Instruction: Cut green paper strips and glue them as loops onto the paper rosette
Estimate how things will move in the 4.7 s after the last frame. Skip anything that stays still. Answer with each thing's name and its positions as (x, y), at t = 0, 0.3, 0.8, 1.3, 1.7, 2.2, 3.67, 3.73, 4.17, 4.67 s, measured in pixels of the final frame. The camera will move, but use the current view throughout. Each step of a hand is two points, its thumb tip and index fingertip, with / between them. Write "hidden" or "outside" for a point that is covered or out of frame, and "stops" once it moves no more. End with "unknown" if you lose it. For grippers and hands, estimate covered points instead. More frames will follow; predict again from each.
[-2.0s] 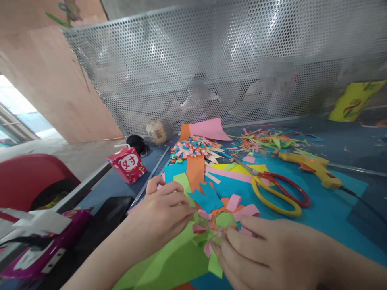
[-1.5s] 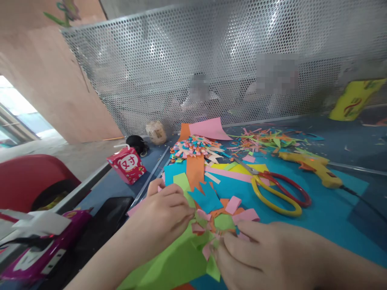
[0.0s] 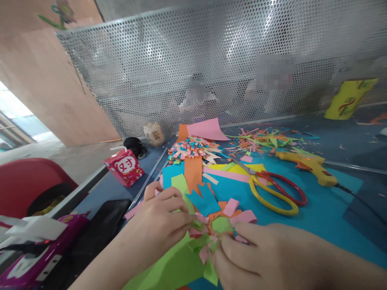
colorful paper rosette: (221, 225) (221, 226) (221, 224) (220, 219) (230, 182) (223, 213) (223, 213) (223, 211) (228, 216) (228, 209)
left hand: (192, 219)/(196, 227) (191, 223)/(199, 231) (192, 224)/(198, 234) (183, 212)/(201, 214) (154, 181)/(162, 171) (191, 196)/(195, 186) (197, 208)/(200, 192) (197, 207)/(199, 190) (183, 207)/(181, 180) (158, 188)/(167, 184)
right hand: (233, 273)/(214, 265) (233, 275)/(214, 267) (234, 273)/(215, 263) (232, 265)/(214, 253) (252, 161)/(249, 163) (230, 179)/(228, 179) (241, 191)/(234, 193) (241, 191)/(234, 193) (264, 269)/(230, 265) (255, 266)/(213, 269)

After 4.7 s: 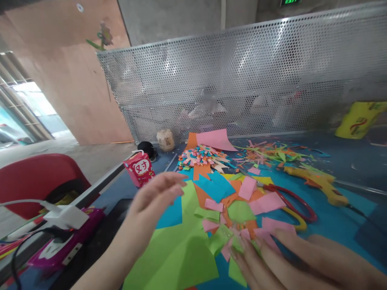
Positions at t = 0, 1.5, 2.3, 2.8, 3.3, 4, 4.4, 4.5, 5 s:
colorful paper rosette: (240, 213) (236, 213) (233, 220) (234, 219) (238, 224) (223, 191) (228, 193) (229, 193) (231, 185)
left hand: (180, 188)/(186, 186) (191, 187)/(195, 182) (205, 202)/(203, 201) (206, 201)/(204, 202) (225, 219)/(224, 210) (213, 200)/(207, 189) (209, 198)/(210, 192) (202, 192)/(208, 196) (204, 191)/(204, 192)
right hand: (264, 264)/(228, 261) (250, 186)/(246, 188) (244, 194)/(242, 196) (245, 195)/(244, 196) (239, 187)/(234, 180) (237, 194)/(239, 188) (240, 197)/(249, 191) (242, 196)/(249, 186) (244, 189)/(257, 186)

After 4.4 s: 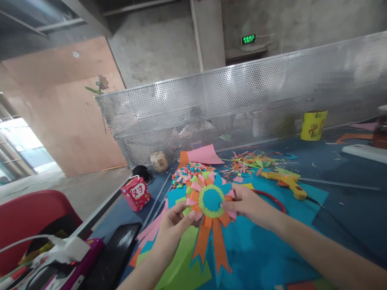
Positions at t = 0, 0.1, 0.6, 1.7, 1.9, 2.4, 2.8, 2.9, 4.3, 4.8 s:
colorful paper rosette: (211, 201) (212, 201) (213, 195) (215, 191) (218, 198) (210, 218) (208, 218) (208, 220) (214, 215) (213, 213)
left hand: (196, 208)/(198, 204) (190, 204)/(196, 207) (192, 203)/(194, 204) (183, 197)/(181, 193) (180, 194)/(189, 200) (192, 206)/(193, 209) (186, 200)/(188, 205) (185, 199)/(187, 205) (199, 235)/(211, 221) (199, 235)/(210, 225)
right hand: (219, 204)/(227, 197) (221, 203)/(227, 193) (223, 197)/(234, 192) (224, 191)/(235, 191) (234, 197)/(230, 196) (232, 230)/(222, 230) (231, 232)/(222, 231) (230, 233)/(222, 232) (232, 220)/(223, 218) (232, 218)/(221, 215)

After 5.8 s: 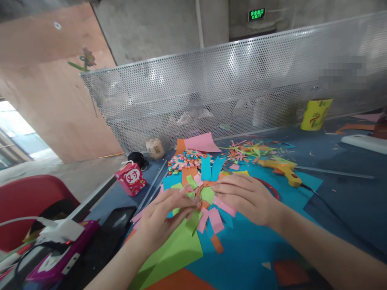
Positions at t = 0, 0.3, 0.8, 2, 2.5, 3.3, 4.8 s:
colorful paper rosette: (207, 196) (206, 198) (206, 202) (206, 203) (206, 199) (205, 206) (207, 206)
left hand: (190, 208)/(198, 197) (190, 219)/(205, 209) (196, 232)/(211, 230) (199, 229)/(222, 236) (194, 213)/(195, 191) (196, 225)/(195, 192) (200, 220)/(185, 173)
right hand: (228, 200)/(220, 201) (226, 204)/(217, 204) (223, 204)/(215, 205) (222, 204)/(215, 204) (223, 204)/(218, 204) (220, 206)/(215, 207) (219, 206)/(215, 207)

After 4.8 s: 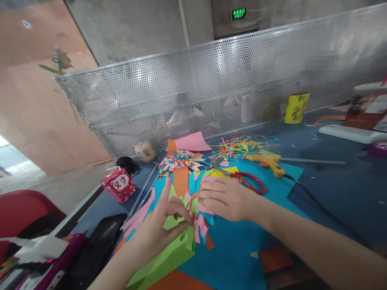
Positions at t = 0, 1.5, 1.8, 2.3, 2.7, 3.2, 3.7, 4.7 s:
colorful paper rosette: (194, 206) (193, 201) (194, 200) (195, 202) (193, 203) (192, 204) (200, 167) (214, 153)
left hand: (188, 221)/(170, 176) (178, 210)/(169, 176) (175, 206)/(161, 169) (184, 218)/(178, 195) (177, 222)/(189, 217) (168, 196)/(157, 167) (158, 191)/(159, 188) (239, 192)/(230, 193)
right hand: (206, 205)/(203, 206) (206, 205)/(203, 204) (208, 205)/(204, 204) (205, 202)/(205, 204) (205, 202)/(204, 205) (207, 206)/(206, 208) (211, 172)/(216, 171) (224, 157)/(230, 161)

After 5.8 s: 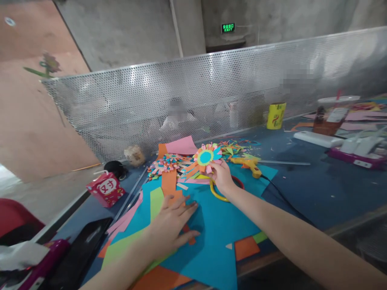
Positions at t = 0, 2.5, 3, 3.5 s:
colorful paper rosette: (205, 158) (213, 153) (214, 150) (194, 161)
right hand: (208, 162)/(215, 161) (222, 149)/(221, 153) (223, 149)/(222, 153) (208, 161)/(213, 164)

